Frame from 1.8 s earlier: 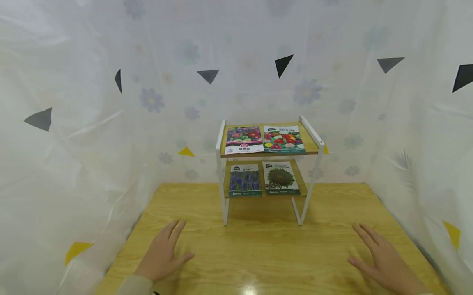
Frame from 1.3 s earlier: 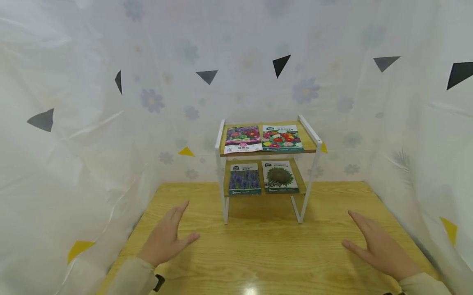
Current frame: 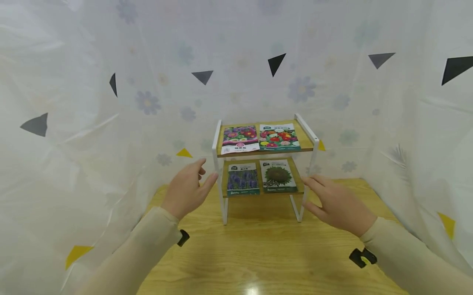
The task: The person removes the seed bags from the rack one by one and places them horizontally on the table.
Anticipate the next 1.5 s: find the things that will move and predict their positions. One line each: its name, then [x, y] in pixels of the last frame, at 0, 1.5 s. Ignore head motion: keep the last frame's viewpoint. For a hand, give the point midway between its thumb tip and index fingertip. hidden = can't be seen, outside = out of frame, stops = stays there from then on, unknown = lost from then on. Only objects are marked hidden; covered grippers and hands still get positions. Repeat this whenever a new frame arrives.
left hand: [214, 167] [240, 158]
right hand: [302, 191] [257, 150]

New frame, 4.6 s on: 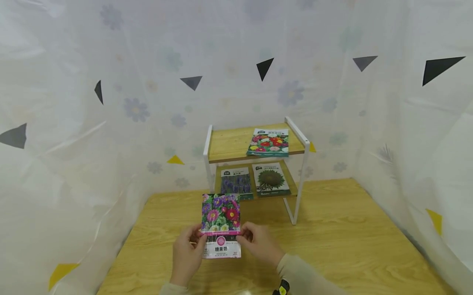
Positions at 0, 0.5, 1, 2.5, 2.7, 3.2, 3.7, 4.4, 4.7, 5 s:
pink and white aster seed packet: [221, 225] [216, 243] [207, 258] [203, 265] stops
left hand: [207, 231] [201, 247] [193, 262] [187, 272] [188, 271] [187, 271] [184, 267] [186, 248] [191, 237] [199, 229]
right hand: [239, 238] [233, 250] [224, 265] [220, 271] [221, 271] [222, 270] [224, 268] [249, 242] [264, 226] [280, 210]

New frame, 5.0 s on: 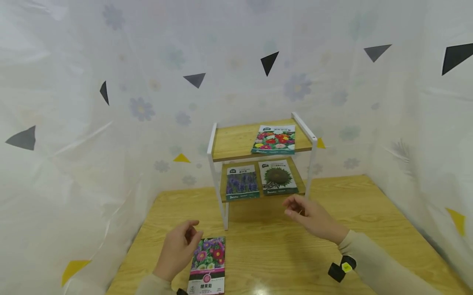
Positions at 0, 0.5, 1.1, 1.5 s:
left hand: [204, 228] [211, 211] [235, 173] [250, 147]
right hand: [286, 210] [305, 193] [304, 167] [300, 144]

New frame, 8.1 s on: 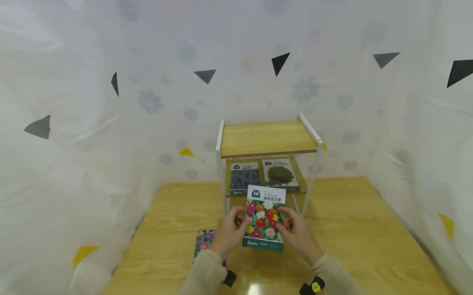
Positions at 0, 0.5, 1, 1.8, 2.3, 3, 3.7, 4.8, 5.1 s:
multicolored zinnia seed packet with teal band: [265, 218] [265, 232] [264, 241] [254, 251] [252, 257] stops
left hand: [252, 216] [252, 231] [251, 239] [244, 251] [242, 255] [243, 260] [242, 260] [241, 254] [242, 243]
right hand: [278, 218] [277, 229] [278, 231] [267, 240] [263, 246] [263, 247] [261, 247] [264, 245] [269, 244]

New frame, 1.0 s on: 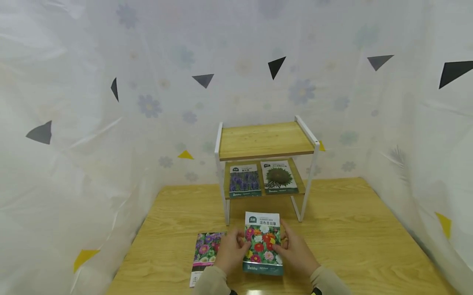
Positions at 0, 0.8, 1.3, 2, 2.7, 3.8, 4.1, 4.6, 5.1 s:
multicolored zinnia seed packet with teal band: [263, 243] [254, 253] [252, 258] stops
left hand: [251, 241] [244, 253] [242, 257] [243, 262] [242, 262] [241, 256] [242, 245] [243, 217] [249, 193]
right hand: [278, 232] [266, 241] [263, 248] [263, 249] [261, 249] [264, 247] [269, 245] [267, 220] [258, 191]

